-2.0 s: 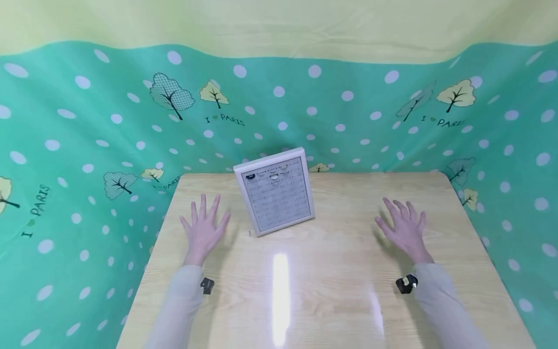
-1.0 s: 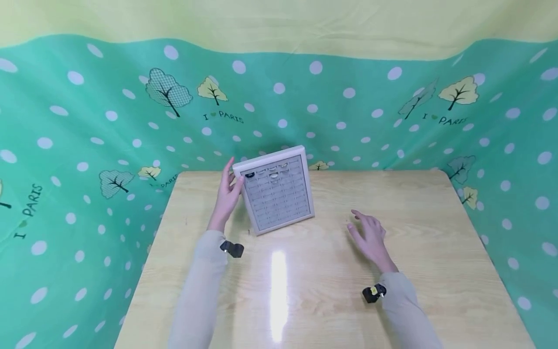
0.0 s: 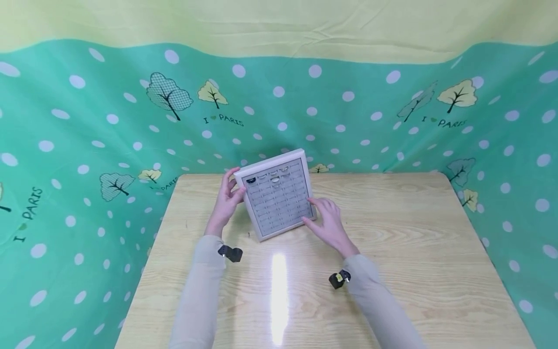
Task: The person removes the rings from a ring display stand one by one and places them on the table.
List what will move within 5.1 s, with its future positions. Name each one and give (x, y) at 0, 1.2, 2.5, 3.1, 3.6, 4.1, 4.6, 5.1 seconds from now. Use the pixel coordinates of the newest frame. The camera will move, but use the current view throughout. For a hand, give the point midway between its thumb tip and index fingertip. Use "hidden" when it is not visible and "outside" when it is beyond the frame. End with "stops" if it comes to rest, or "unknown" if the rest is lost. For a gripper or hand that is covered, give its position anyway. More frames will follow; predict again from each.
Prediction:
black ring: (251, 180) (251, 180) (251, 180) (249, 180) (251, 181) (254, 179) (263, 184) (277, 188)
right hand: (303, 208) (265, 186) (247, 181) (247, 181) (249, 184) (251, 183) (260, 188) (275, 192)

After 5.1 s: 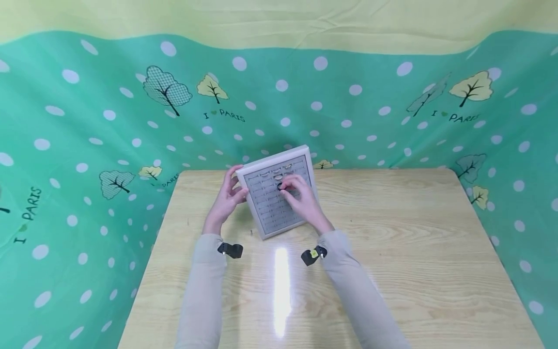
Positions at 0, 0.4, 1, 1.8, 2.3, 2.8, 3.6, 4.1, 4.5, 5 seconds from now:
black ring: (280, 187) (291, 190) (321, 198) (343, 204) (350, 212) (349, 217) (350, 219) stops
right hand: (278, 191) (289, 194) (320, 202) (343, 208) (350, 215) (349, 219) (349, 223) (353, 224) (349, 221) (333, 214)

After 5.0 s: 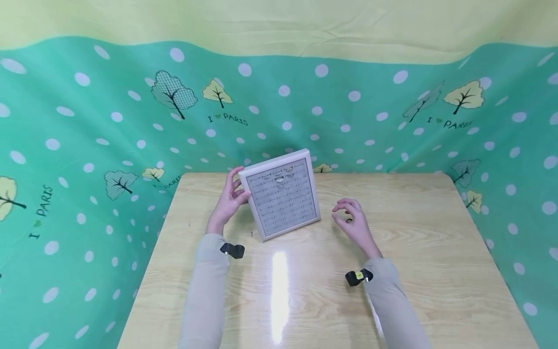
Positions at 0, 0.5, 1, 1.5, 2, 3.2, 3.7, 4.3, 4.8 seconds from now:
thin silver ring: (267, 178) (267, 178) (267, 178) (267, 178) (267, 178) (266, 180) (266, 180) (270, 179) (281, 180)
right hand: (332, 215) (317, 197) (297, 180) (274, 180) (268, 179) (262, 180) (263, 183) (268, 183) (279, 184)

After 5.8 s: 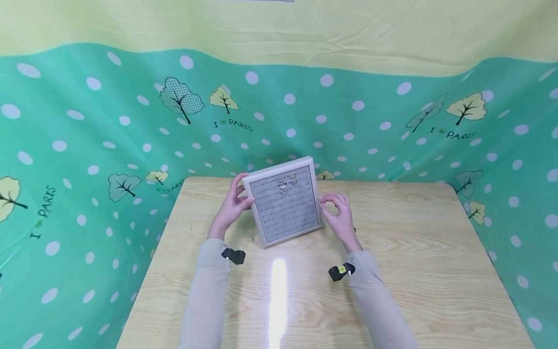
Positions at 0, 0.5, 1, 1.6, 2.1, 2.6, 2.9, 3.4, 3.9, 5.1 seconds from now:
thin silver ring: (320, 203) (338, 212) (353, 222) (361, 229) stops
right hand: (319, 205) (337, 215) (353, 223) (362, 230) (361, 232) (361, 234) (362, 234) (363, 233) (361, 226) (332, 204)

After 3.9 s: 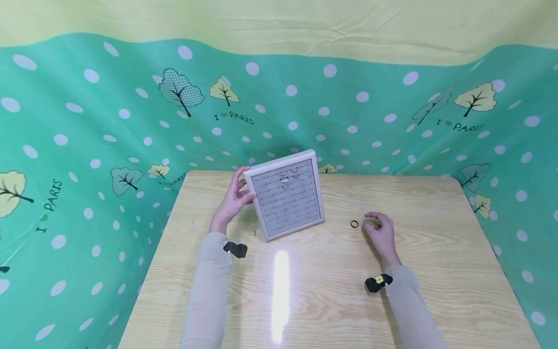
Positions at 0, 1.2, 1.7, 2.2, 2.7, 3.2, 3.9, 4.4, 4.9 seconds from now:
right hand: (364, 221) (335, 198) (322, 190) (306, 182) (288, 177) (280, 174) (280, 176) (285, 179) (292, 181)

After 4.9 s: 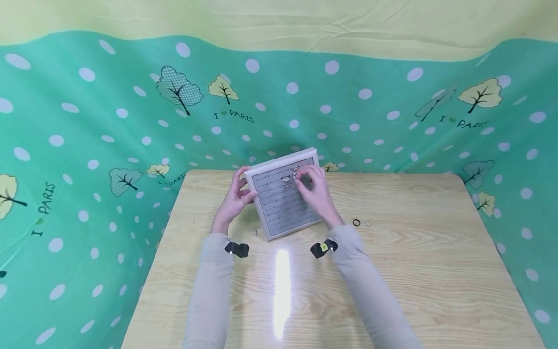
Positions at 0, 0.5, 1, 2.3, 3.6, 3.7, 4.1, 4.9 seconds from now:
silver ring: (296, 175) (306, 180) (318, 187) (358, 212) (378, 226) stops
right hand: (294, 180) (303, 183) (316, 189) (357, 214) (379, 229) (379, 228) (380, 229) (380, 219)

